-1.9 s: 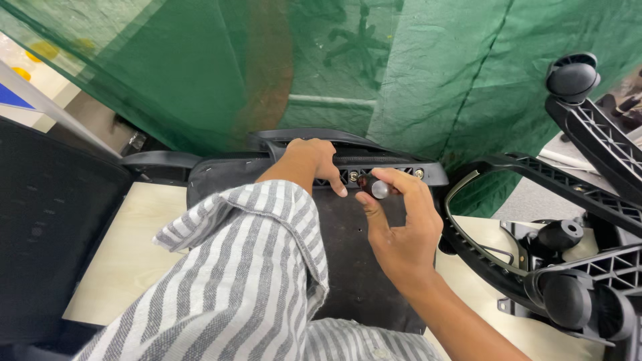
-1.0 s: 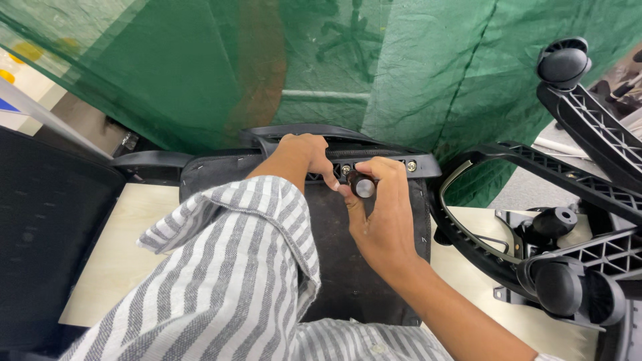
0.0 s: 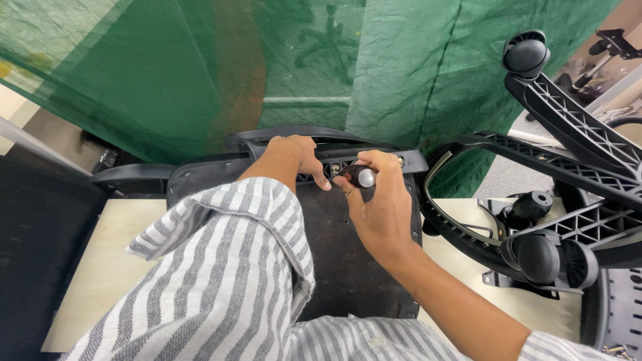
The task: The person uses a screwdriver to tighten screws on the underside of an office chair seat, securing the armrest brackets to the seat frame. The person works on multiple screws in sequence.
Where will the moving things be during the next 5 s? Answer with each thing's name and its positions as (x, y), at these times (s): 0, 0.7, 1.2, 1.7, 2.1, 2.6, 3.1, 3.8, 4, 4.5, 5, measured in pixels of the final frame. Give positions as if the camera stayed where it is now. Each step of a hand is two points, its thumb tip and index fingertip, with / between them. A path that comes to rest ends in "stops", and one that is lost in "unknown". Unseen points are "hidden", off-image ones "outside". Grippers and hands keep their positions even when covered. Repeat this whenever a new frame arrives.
red and black screwdriver: (358, 175) (351, 171) (362, 162) hidden hidden hidden hidden (339, 168) (339, 167) (339, 163) (339, 154)
black chair seat with armrest: (315, 233) (316, 232) (315, 232) (319, 232) (315, 229) (311, 231) (307, 234) (301, 234) stops
left hand: (324, 191)/(308, 154) (323, 191)/(307, 154) (323, 192)/(306, 158) (321, 192)/(306, 163) (319, 173)/(308, 161) (322, 189)/(305, 163) (321, 191)/(303, 167) stops
right hand: (338, 179)/(365, 155) (341, 175)/(345, 159) (330, 157)/(348, 158) (348, 173)/(363, 169) (331, 200)/(334, 191) (332, 172)/(354, 168) (336, 180)/(355, 168) (343, 180)/(353, 166) (337, 169)/(358, 173) (331, 167)/(350, 142) (323, 160)/(347, 131)

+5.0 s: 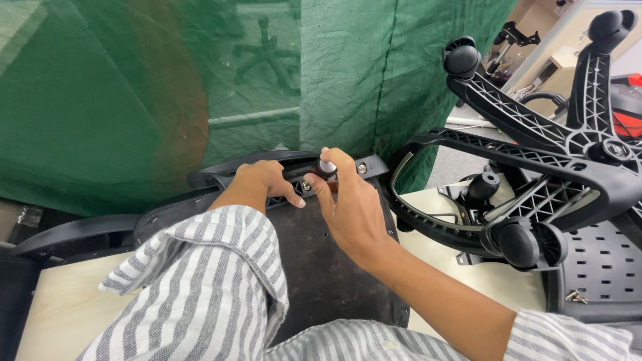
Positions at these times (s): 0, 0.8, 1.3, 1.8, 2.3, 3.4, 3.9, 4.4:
red and black screwdriver: (323, 170) (328, 184) (350, 204) (349, 240) (366, 240) (370, 249) stops
left hand: (301, 207)/(277, 185) (301, 207)/(277, 184) (304, 205)/(278, 181) (314, 211)/(286, 182) (315, 216)/(286, 187) (322, 226)/(291, 197) stops
right hand: (309, 179)/(327, 148) (329, 189)/(331, 171) (348, 213)/(352, 207) (346, 213)/(327, 237) (356, 216)/(343, 232) (359, 222)/(352, 238) (358, 226)/(354, 241) (357, 218)/(340, 230)

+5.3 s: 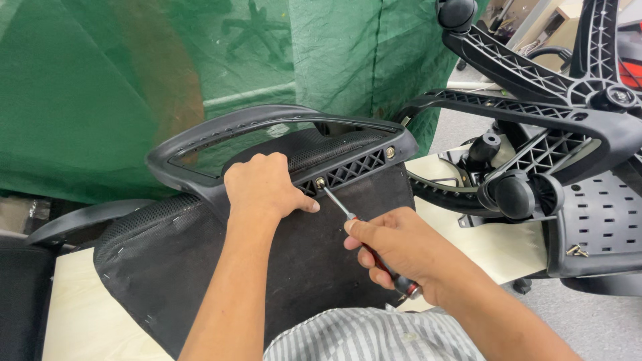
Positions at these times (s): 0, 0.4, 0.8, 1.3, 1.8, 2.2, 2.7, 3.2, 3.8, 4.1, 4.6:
red and black screwdriver: (373, 249) (358, 218) (382, 239) (368, 246) (365, 241) (373, 249) (369, 243) (370, 240) (363, 241) (358, 254) (364, 254)
right hand: (346, 224)/(351, 251) (337, 215)/(352, 222) (364, 212)/(361, 238) (362, 210)/(351, 229) (346, 234)/(367, 261) (365, 226)/(351, 252) (359, 214)/(349, 235) (366, 214)/(348, 236) (354, 213)/(343, 234) (349, 216)/(343, 253) (351, 217)/(347, 248)

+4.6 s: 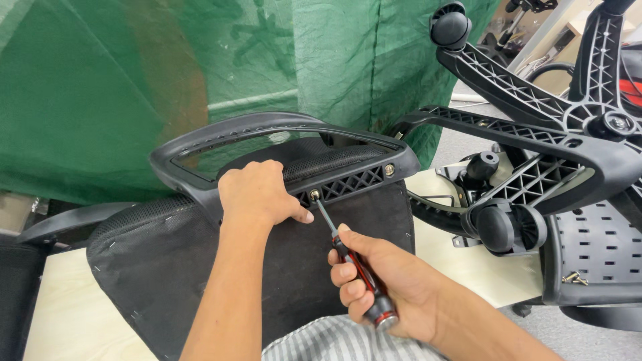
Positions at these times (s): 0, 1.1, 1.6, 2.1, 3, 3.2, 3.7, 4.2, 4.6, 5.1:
red and black screwdriver: (354, 266) (361, 256) (366, 244) (354, 254) (349, 258) (351, 254) (349, 267) (340, 265) (348, 265) (341, 264)
right hand: (343, 228)/(338, 259) (346, 241)/(358, 267) (354, 218)/(338, 231) (352, 224)/(323, 240) (339, 225)/(326, 247) (338, 217)/(327, 245) (329, 226)/(330, 254) (335, 231)/(323, 254) (352, 230)/(328, 251) (335, 228)/(326, 253)

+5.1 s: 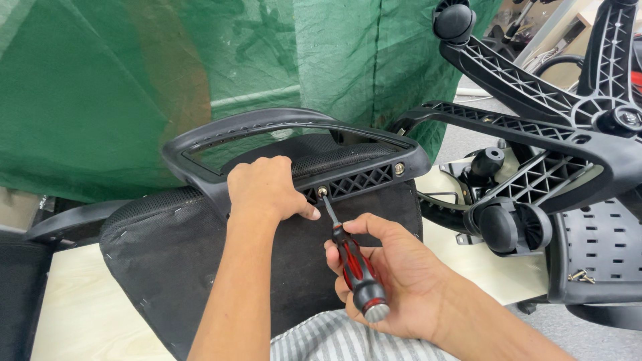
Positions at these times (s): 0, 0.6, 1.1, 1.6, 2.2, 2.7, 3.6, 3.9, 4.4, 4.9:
red and black screwdriver: (352, 259) (365, 245) (352, 244) (363, 240) (365, 243) (361, 249) (355, 252) (356, 246) (367, 247) (371, 244)
left hand: (315, 221)/(283, 187) (314, 219)/(283, 185) (313, 218)/(283, 185) (313, 218)/(284, 186) (314, 218)/(283, 186) (313, 220)/(282, 186) (311, 221)/(283, 187) (312, 222)/(282, 186) (313, 188)/(281, 185) (312, 185)/(281, 184)
right hand: (345, 223)/(336, 248) (358, 209)/(339, 232) (350, 213)/(329, 231) (345, 205)/(349, 236) (357, 216)/(344, 234) (348, 214)/(343, 242) (349, 220)/(324, 233) (345, 211)/(326, 231) (359, 222)/(334, 226) (357, 214)/(339, 227)

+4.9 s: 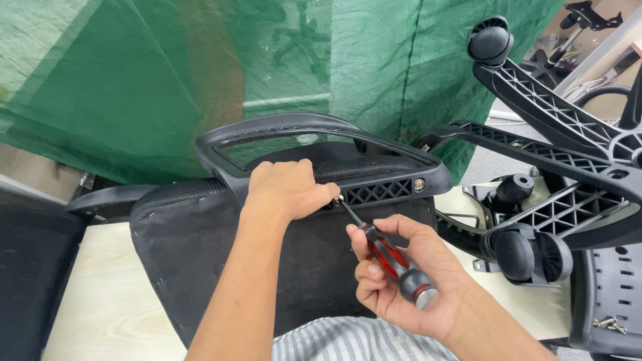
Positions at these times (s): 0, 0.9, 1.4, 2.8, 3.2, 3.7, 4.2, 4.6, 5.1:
red and black screwdriver: (386, 255) (380, 254) (379, 258) (380, 251) (389, 246) (375, 253) (375, 263) (372, 265) (367, 267)
black chair seat with armrest: (288, 253) (292, 252) (289, 250) (301, 268) (300, 264) (301, 254) (296, 257) (291, 257) (283, 256)
left hand: (333, 190)/(302, 187) (332, 188)/(304, 173) (326, 212)/(312, 158) (317, 214)/(338, 196) (318, 209)/(326, 165) (316, 207)/(314, 174) (314, 210)/(313, 179) (312, 210)/(311, 178) (312, 210)/(311, 174)
right hand: (376, 223)/(356, 234) (373, 228)/(358, 239) (365, 218)/(367, 247) (375, 231)/(349, 239) (382, 217)/(369, 233) (376, 234)/(362, 242) (375, 236)/(346, 246) (367, 238)/(348, 250) (365, 250)/(342, 251)

